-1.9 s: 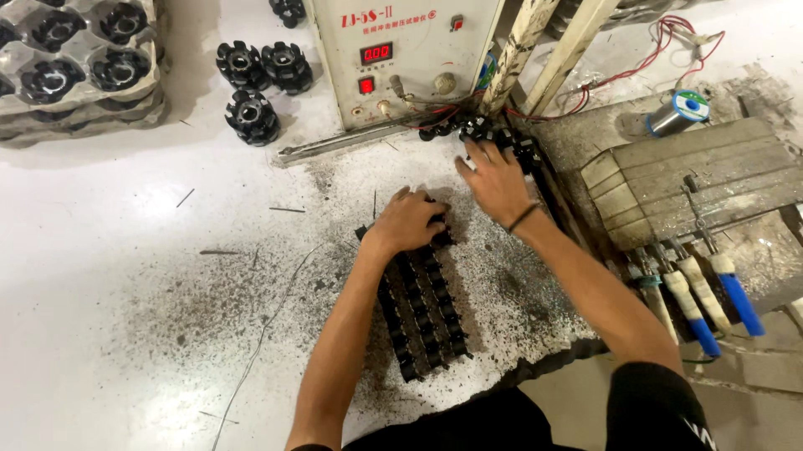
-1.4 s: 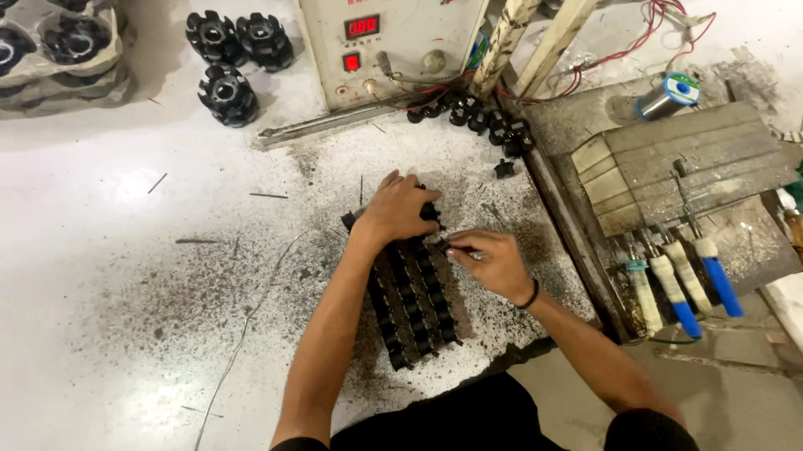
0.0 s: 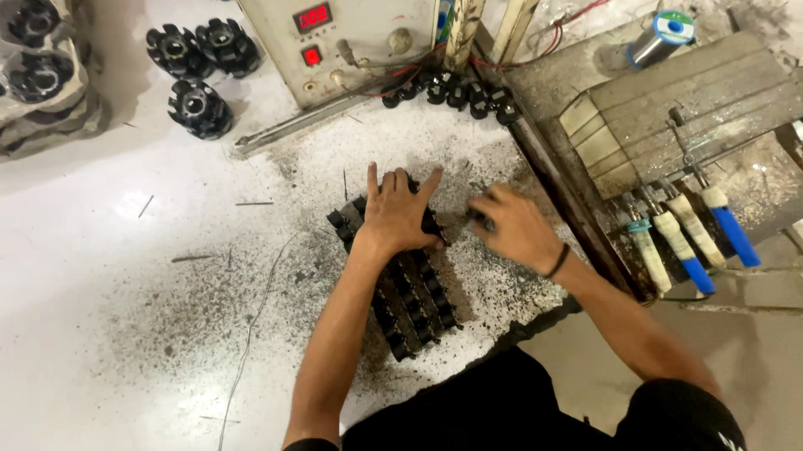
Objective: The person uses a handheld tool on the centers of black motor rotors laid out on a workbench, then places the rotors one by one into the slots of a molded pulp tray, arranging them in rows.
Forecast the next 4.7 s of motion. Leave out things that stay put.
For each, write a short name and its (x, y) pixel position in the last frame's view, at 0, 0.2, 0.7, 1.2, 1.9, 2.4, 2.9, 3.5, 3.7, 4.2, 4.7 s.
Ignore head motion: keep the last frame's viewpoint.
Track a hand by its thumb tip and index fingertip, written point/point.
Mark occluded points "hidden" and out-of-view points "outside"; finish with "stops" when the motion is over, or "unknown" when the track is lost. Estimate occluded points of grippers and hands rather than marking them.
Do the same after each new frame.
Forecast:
small black coil bobbin: (479, 219) (453, 264) (442, 257) hidden hidden hidden hidden hidden hidden hidden hidden
small black coil bobbin: (507, 114) (507, 114) (476, 112) (461, 280) hidden hidden hidden hidden hidden hidden hidden
small black coil bobbin: hidden hidden hidden (506, 116) (484, 245) (456, 286) hidden hidden hidden hidden hidden
small black coil bobbin: hidden hidden hidden (500, 99) (500, 99) (500, 99) (489, 241) (463, 307) (463, 307) hidden hidden
left hand: (440, 251)/(435, 169) (438, 251)/(434, 168) (438, 250)/(432, 172) (441, 270)/(436, 172) (451, 271)/(438, 231) (448, 274)/(448, 270) (460, 292)/(460, 286) (455, 294)/(454, 289) (455, 293)/(456, 286) (461, 303)/(461, 296) (398, 176)/(403, 162)
right hand: (474, 225)/(473, 204) (458, 274)/(458, 260) (476, 125)/(478, 106) (458, 292)/(464, 287) (480, 242)/(483, 236) (482, 162)/(481, 169) (493, 253)/(492, 229) (485, 307)/(488, 291) (525, 258)/(534, 244) (476, 317)/(479, 307) (452, 124)/(452, 115)

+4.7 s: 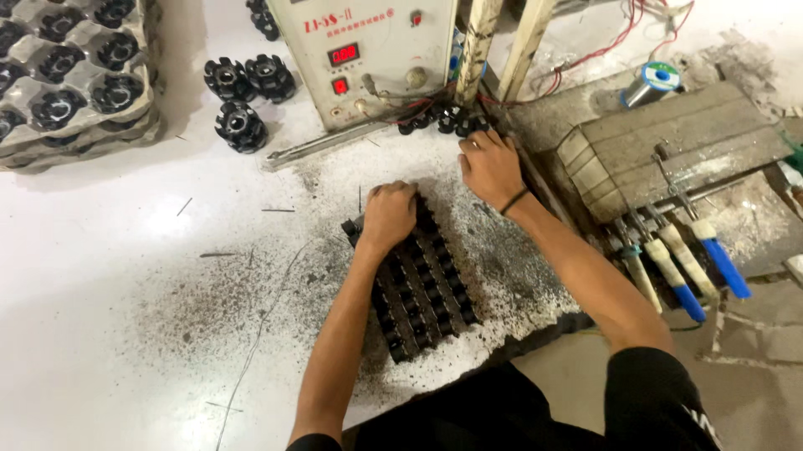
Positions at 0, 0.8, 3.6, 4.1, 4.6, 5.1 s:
left hand: (411, 199)/(415, 187) (392, 448)/outside unknown

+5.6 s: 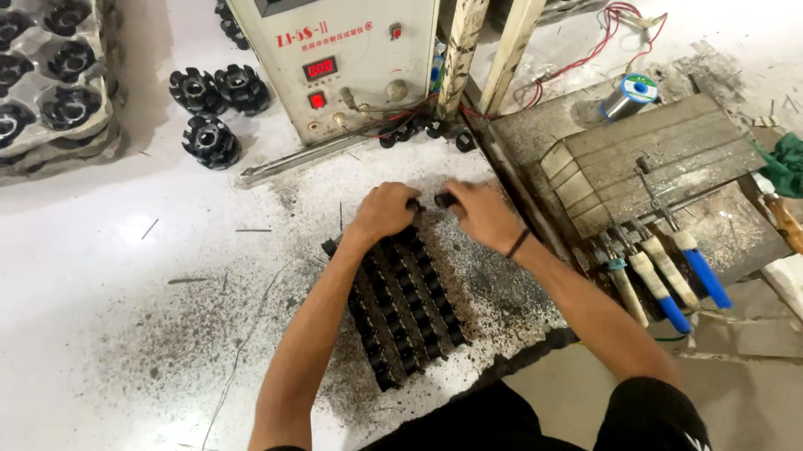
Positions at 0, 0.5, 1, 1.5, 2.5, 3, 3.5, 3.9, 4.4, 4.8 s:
small black coil bobbin: (444, 199) (423, 217) hidden hidden hidden hidden hidden hidden hidden hidden
small black coil bobbin: (435, 129) (435, 129) (447, 237) (428, 234) hidden hidden hidden hidden hidden hidden
small black coil bobbin: (464, 142) (464, 142) (464, 142) (461, 145) (430, 233) hidden hidden hidden hidden hidden
small black coil bobbin: (415, 127) (415, 127) (415, 127) (415, 127) (411, 125) (430, 168) (449, 212) (465, 247) (439, 255) hidden
small black coil bobbin: (386, 140) (386, 140) (386, 140) (386, 140) (386, 140) (395, 131) (446, 187) (475, 214) (475, 214) (464, 276)
small black coil bobbin: (403, 134) (403, 134) (403, 134) (403, 134) (403, 134) (429, 164) (456, 195) (497, 217) stops
left hand: (413, 207)/(419, 195) (414, 209)/(425, 193) (423, 222)/(431, 202) (426, 229)/(429, 203) (435, 252)/(429, 205) (437, 247)/(430, 202) (443, 240)/(440, 186) (439, 242)/(437, 186) (436, 246)/(435, 194) (441, 263)/(437, 191)
right hand: (454, 210)/(445, 193) (432, 173)/(436, 170) (446, 235)/(447, 228) (449, 154)/(463, 138) (387, 156)/(400, 121) (376, 130)/(396, 112) (437, 185)/(437, 168) (468, 252)/(467, 233) (452, 248)/(459, 248) (468, 272)/(470, 266)

